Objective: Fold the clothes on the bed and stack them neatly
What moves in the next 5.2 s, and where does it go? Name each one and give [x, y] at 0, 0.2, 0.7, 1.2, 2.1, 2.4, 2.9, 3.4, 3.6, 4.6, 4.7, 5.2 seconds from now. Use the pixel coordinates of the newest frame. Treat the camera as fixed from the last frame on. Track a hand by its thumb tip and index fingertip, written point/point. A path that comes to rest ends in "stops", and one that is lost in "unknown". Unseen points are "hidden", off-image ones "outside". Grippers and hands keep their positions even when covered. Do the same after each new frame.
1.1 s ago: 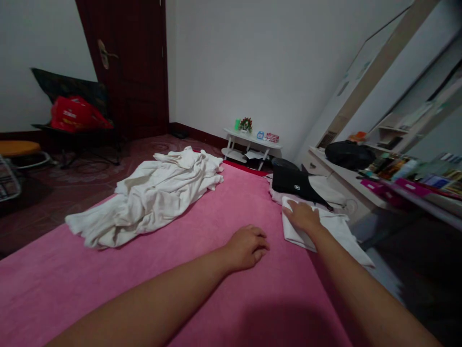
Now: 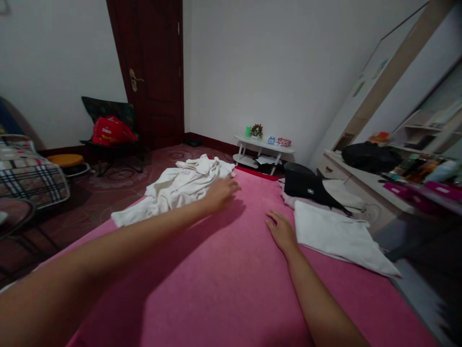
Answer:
white long-sleeved top with buttons: [177, 193] [182, 197] [228, 196] [245, 254] [216, 276] [236, 266] [247, 279] [246, 277] [247, 278] [242, 270] [243, 271] [236, 255]
left hand: [235, 198]/[240, 191] [200, 175]/[201, 167] [275, 239]/[270, 234] [238, 240]/[246, 222] [187, 230]/[189, 215] [195, 214]/[197, 213] [223, 217]/[229, 218] [223, 216]/[229, 217] [222, 216]/[228, 217] [221, 215]/[228, 216] [221, 214]/[227, 214] [189, 199]/[195, 190]
right hand: [268, 220]/[266, 214] [268, 220]/[265, 213] [277, 214]/[273, 211] [275, 215]/[270, 216] [227, 237]/[227, 229] unknown

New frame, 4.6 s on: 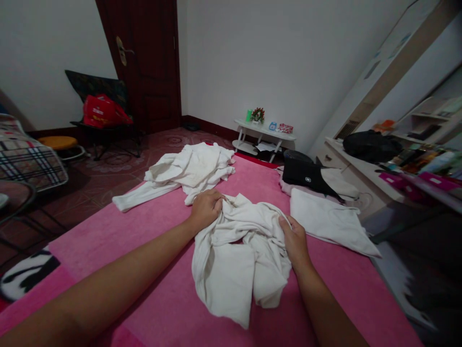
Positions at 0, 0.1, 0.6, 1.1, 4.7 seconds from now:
white long-sleeved top with buttons: [240, 251] [240, 251] [242, 244] [245, 239] [259, 188]
left hand: [221, 201]/[227, 201] [220, 200]/[226, 200] [189, 185]/[194, 177] [196, 186]/[202, 180] [216, 144]/[220, 152]
right hand: [280, 217]/[275, 218] [283, 218]/[277, 218] [307, 213]/[318, 203] [228, 225]/[228, 237] [320, 181]/[320, 176]

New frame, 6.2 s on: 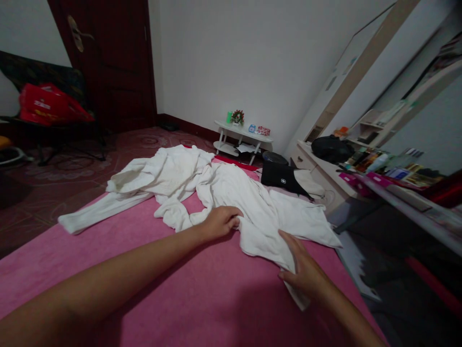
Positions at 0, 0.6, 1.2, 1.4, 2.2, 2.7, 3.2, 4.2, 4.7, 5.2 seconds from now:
white long-sleeved top with buttons: [238, 204] [220, 248] [209, 255] [214, 250] [224, 251] [226, 256] [225, 216] [222, 215] [231, 216] [235, 216]
left hand: [239, 220]/[242, 222] [182, 228]/[166, 243] [205, 199]/[207, 190] [197, 201]/[199, 180] [204, 202]/[210, 187] [198, 217]/[214, 219] [212, 165]/[224, 157] [186, 143]/[185, 130] [196, 306]/[212, 272] [194, 272]/[206, 270]
right hand: [283, 264]/[281, 231] [288, 297]/[277, 311] [250, 218]/[256, 196] [261, 220]/[262, 211] unknown

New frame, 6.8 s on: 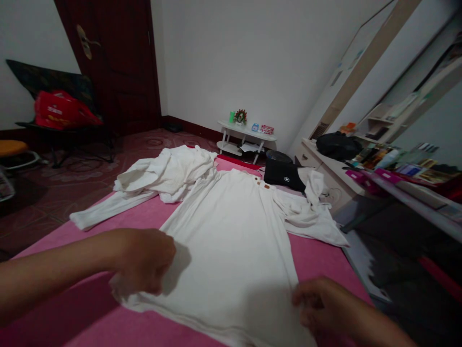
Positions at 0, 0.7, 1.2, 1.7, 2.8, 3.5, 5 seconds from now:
white long-sleeved top with buttons: [231, 246] [236, 246] [237, 244] [231, 240] [229, 247] [225, 253] [224, 239]
left hand: [163, 276]/[149, 280] [237, 210]/[235, 196] unknown
right hand: [296, 312]/[291, 303] [276, 198]/[281, 194] [298, 200]/[301, 200] [238, 194]/[238, 186] [244, 186]/[249, 181] unknown

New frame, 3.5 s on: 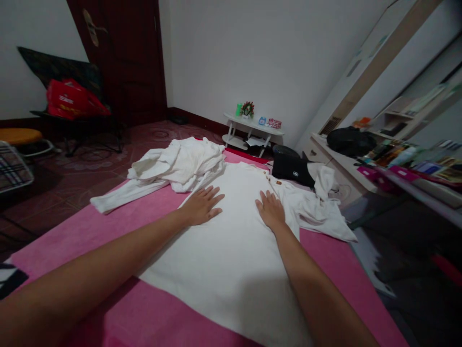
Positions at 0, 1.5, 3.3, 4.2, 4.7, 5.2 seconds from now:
white long-sleeved top with buttons: [235, 241] [232, 228] [254, 221] [248, 220] stops
left hand: [220, 210]/[224, 196] [214, 147]/[213, 147] [229, 253]/[230, 249] [244, 204]/[239, 190] stops

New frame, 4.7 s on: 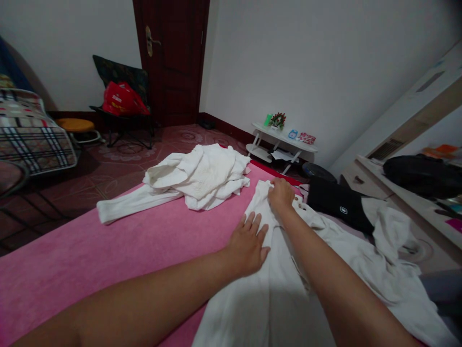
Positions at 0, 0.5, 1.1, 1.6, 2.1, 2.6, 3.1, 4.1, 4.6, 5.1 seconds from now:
white long-sleeved top with buttons: [273, 268] [272, 270] [286, 307] [296, 338] outside outside [301, 346] hidden hidden outside
left hand: [272, 249]/[268, 226] [271, 249]/[268, 226] [268, 252]/[266, 228] [235, 338]/[250, 292] outside outside [266, 281]/[269, 275] [272, 220]/[272, 206] [277, 225]/[277, 209] [258, 194]/[257, 182]

